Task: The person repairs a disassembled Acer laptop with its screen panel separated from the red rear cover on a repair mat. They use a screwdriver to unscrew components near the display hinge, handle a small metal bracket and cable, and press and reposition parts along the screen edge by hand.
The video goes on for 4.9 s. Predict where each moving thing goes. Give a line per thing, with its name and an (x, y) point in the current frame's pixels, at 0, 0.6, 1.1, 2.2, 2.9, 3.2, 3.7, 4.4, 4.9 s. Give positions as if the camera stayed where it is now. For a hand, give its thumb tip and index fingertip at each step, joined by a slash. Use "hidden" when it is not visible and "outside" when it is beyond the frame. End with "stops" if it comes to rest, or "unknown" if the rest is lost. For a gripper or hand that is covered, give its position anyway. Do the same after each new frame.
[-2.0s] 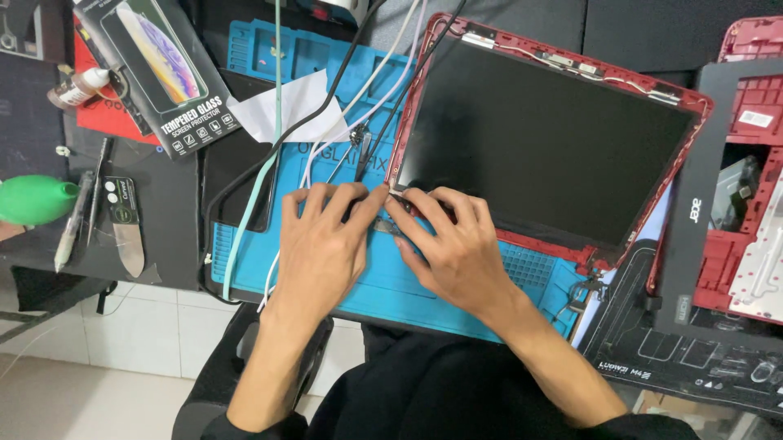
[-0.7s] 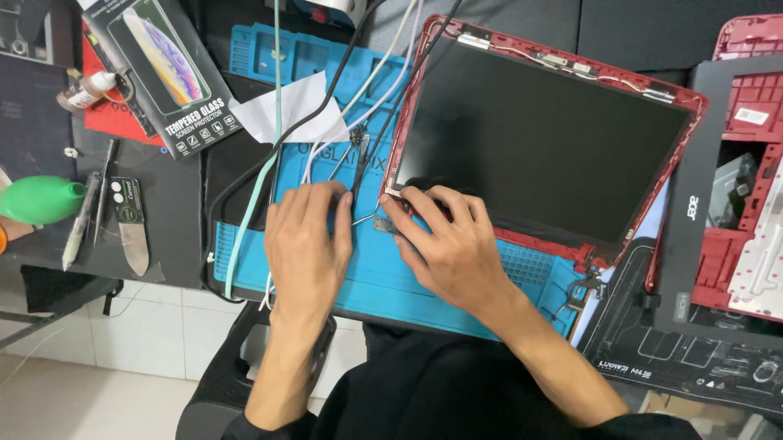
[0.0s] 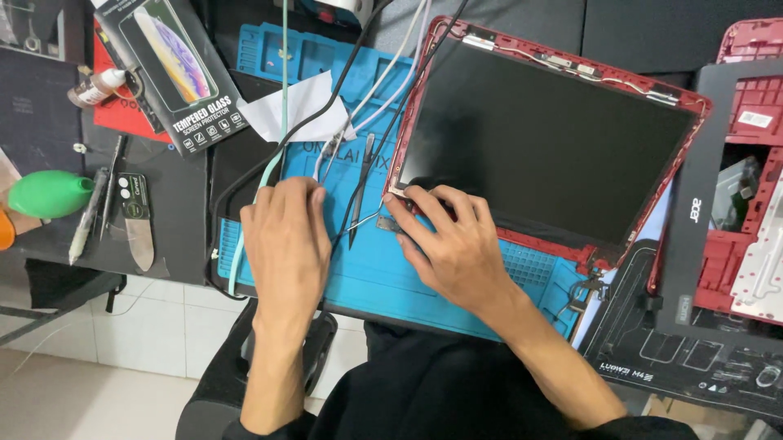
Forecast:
dark-handled screwdriver with magnet on shaft: (321, 185) (329, 231) (329, 230) (314, 218) (304, 187) (303, 183) (303, 180) (309, 202) (316, 193)
left hand: (321, 191)/(315, 190) (323, 243)/(316, 239) (311, 263)/(323, 233) (315, 229)/(313, 221) (303, 199)/(304, 190) (298, 192)/(305, 184) (292, 201)/(304, 184) (302, 220)/(309, 203) (316, 200)/(311, 188)

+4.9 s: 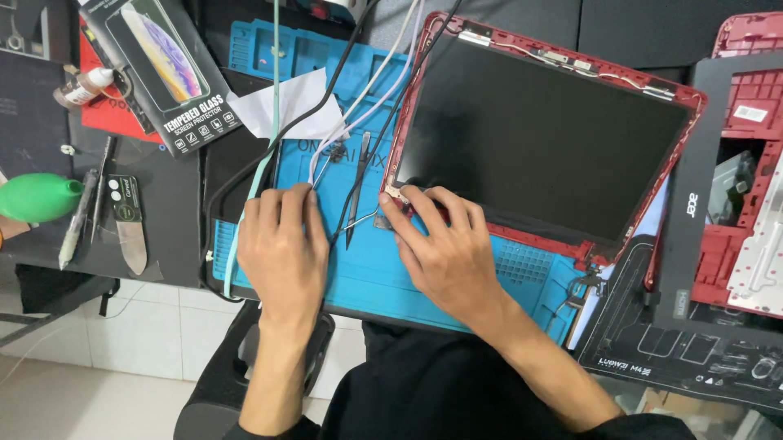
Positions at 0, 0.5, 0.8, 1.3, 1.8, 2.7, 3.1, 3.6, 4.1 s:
left hand: (310, 198)/(305, 187) (372, 220)/(378, 196) (361, 225)/(373, 197) (357, 233)/(378, 197) (365, 219)/(380, 183) (374, 218)/(389, 183) (376, 226)/(385, 184) (353, 226)/(371, 196) (360, 223)/(383, 198)
right hand: (402, 236)/(383, 198) (400, 240)/(392, 204) (400, 239)/(396, 207) (400, 235)/(391, 195) (401, 236)/(393, 202) (401, 241)/(390, 206) (397, 242)/(394, 209) (400, 237)/(396, 208) (409, 237)/(404, 207)

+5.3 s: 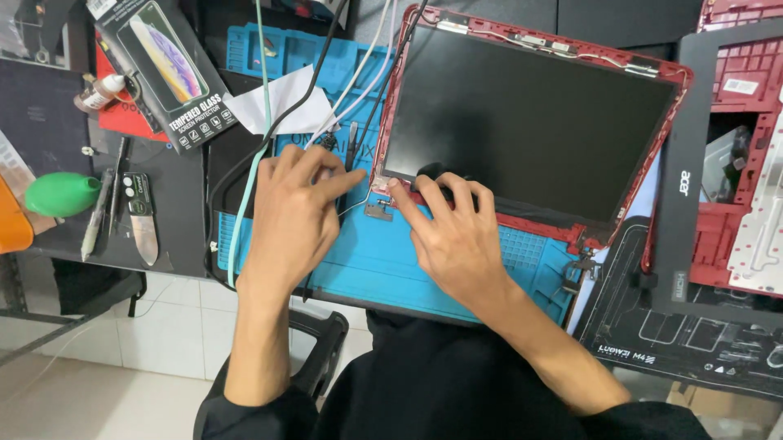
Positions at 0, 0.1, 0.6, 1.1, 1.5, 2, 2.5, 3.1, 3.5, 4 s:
dark-handled screwdriver with magnet on shaft: (304, 179) (304, 179) (304, 179) (304, 179) (299, 186) (298, 198) (306, 232) (313, 237) (314, 237) (296, 247)
left hand: (331, 198)/(364, 176) (338, 204)/(371, 182) (362, 216)/(375, 181) (345, 217)/(375, 181) (309, 192)/(302, 180) (298, 201)/(289, 198) (313, 234)/(306, 226) (317, 238)/(315, 231) (321, 238)/(321, 231) (301, 257)/(305, 234)
right hand: (416, 225)/(394, 184) (415, 227)/(393, 184) (427, 231)/(406, 195) (404, 229)/(390, 189) (409, 233)/(392, 199) (407, 230)/(379, 186) (387, 212)/(386, 174) (389, 209)/(379, 183) (398, 213)/(385, 192) (392, 207)/(388, 189)

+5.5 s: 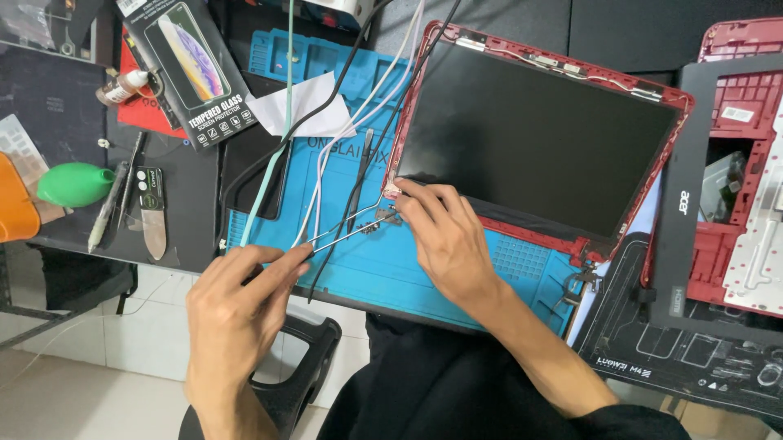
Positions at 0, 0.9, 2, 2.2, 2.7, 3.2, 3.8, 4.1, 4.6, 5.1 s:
dark-handled screwdriver with magnet on shaft: (306, 254) (308, 221) (356, 193) (360, 186) (378, 186) (382, 184) (382, 180) (373, 190) (358, 207) (343, 223)
left hand: (303, 270)/(306, 245) (289, 247)/(302, 218) (345, 229)/(323, 207) (338, 234)/(355, 191) (348, 232)/(365, 196) (367, 228)/(355, 194) (350, 219)/(363, 188) (360, 208)/(354, 200) (343, 204)/(346, 195) (327, 242)/(317, 222)
right hand: (411, 222)/(402, 203) (408, 231)/(387, 186) (411, 237)/(393, 190) (411, 237)/(394, 190) (414, 238)/(396, 191) (415, 242)/(398, 191) (409, 238)/(395, 194) (410, 241)/(397, 200) (413, 240)/(398, 196) (433, 219)/(441, 179)

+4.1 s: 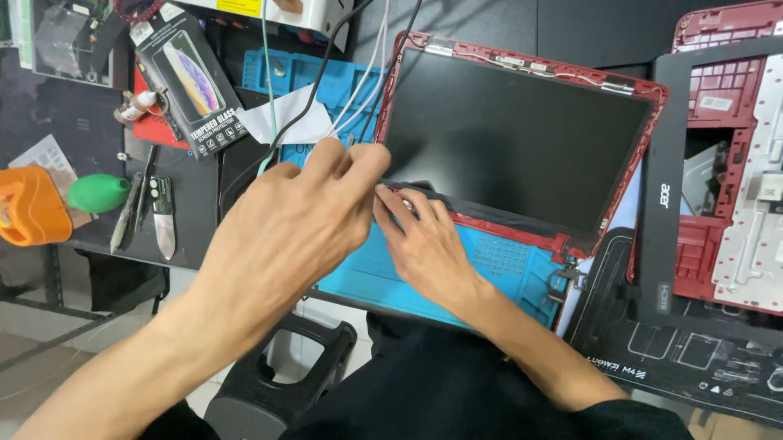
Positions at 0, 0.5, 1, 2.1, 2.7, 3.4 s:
dark-handled screwdriver with magnet on shaft: (335, 188) (321, 204) (308, 219) (318, 214) (317, 220) (321, 230)
left hand: (322, 205)/(316, 197) (309, 202)/(311, 193) (293, 236)/(284, 218) (306, 226)/(298, 210) (303, 231)/(296, 216) (305, 242)/(298, 228)
right hand: (393, 240)/(377, 200) (395, 238)/(377, 195) (406, 216)/(411, 177) (426, 197)/(419, 185) (421, 206)/(416, 193) (420, 211)/(419, 201)

